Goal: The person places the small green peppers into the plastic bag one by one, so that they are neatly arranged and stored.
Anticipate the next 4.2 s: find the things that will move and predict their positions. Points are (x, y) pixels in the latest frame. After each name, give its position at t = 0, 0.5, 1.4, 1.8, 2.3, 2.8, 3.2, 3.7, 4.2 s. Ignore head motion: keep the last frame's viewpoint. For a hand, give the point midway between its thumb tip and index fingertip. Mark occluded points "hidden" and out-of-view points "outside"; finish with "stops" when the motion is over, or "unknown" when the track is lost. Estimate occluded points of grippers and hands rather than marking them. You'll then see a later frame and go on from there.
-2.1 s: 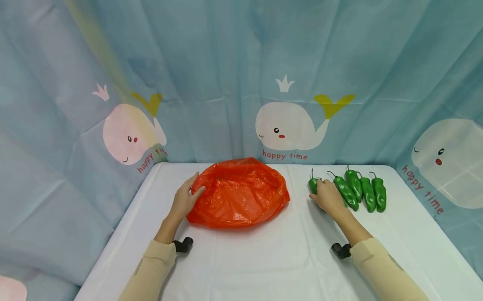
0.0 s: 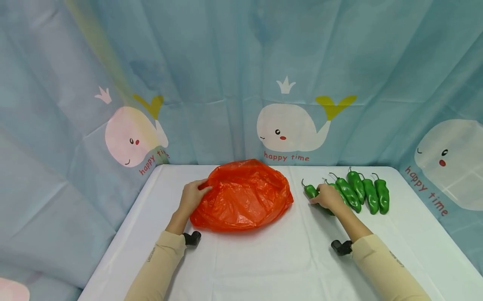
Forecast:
green pepper: (317, 198) (316, 200) (303, 185) (294, 179) (281, 178) (264, 181) (251, 187) (243, 196) (235, 201)
right hand: (311, 198) (311, 199) (297, 181) (287, 174) (274, 172) (256, 175) (243, 182) (235, 192) (226, 199)

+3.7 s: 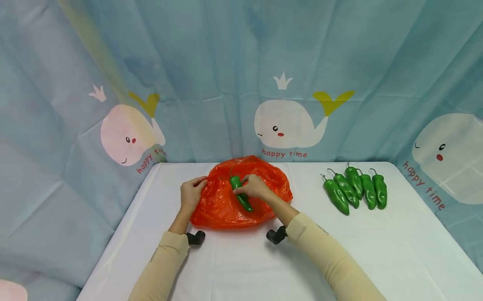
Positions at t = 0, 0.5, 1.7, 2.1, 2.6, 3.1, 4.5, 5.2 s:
green pepper: (241, 193) (233, 198) (223, 200) stops
right hand: (232, 189) (224, 196) (219, 194) (224, 190) (236, 175) (257, 167) (304, 171) (318, 180)

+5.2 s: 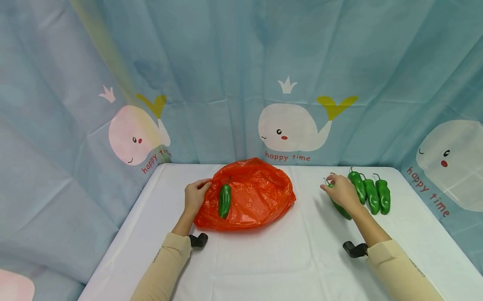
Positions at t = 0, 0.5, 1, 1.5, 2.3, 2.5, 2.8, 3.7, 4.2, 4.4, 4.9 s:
green pepper: (340, 203) (340, 203) (339, 200) (339, 200) (337, 200) (336, 200) (335, 199) (333, 199) (330, 195) (328, 193) (324, 187)
right hand: (321, 184) (329, 191) (335, 199) (336, 199) (334, 201) (333, 201) (332, 199) (331, 196) (326, 192) (325, 190) (320, 184)

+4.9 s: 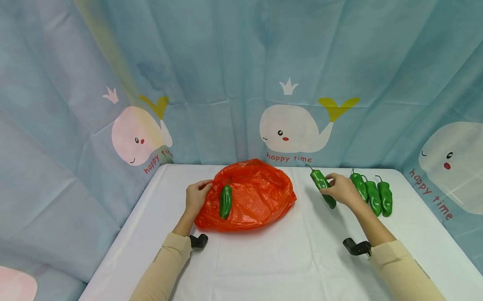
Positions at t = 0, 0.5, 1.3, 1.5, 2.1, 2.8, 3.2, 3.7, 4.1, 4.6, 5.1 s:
green pepper: (324, 188) (315, 183) (296, 175) (291, 176) (274, 179) (262, 186) (258, 189) (252, 195) (248, 197) (242, 198) (238, 200)
right hand: (320, 186) (312, 180) (292, 172) (287, 173) (268, 176) (256, 184) (251, 187) (245, 194) (242, 196) (235, 197) (230, 199)

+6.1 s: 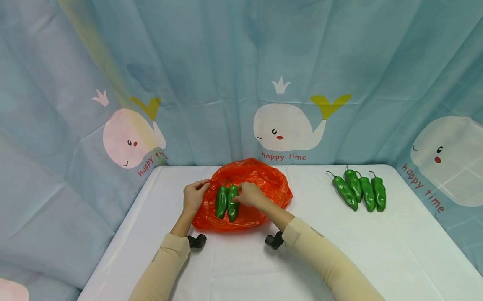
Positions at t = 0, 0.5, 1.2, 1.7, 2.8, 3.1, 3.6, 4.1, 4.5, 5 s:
right hand: (230, 197) (240, 190) (260, 178) (281, 174) (316, 176) (325, 178) (335, 183) (340, 187) (341, 190) (341, 192)

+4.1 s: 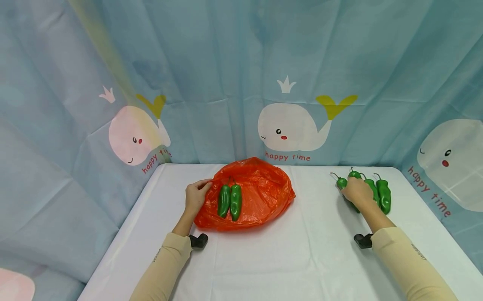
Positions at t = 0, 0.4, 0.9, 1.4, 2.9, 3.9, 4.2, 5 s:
green pepper: (349, 194) (349, 194) (348, 194) (347, 195) (334, 188) (329, 184) (324, 182) (307, 174)
right hand: (344, 189) (345, 192) (345, 193) (344, 193) (331, 184) (325, 178) (320, 177) (302, 169)

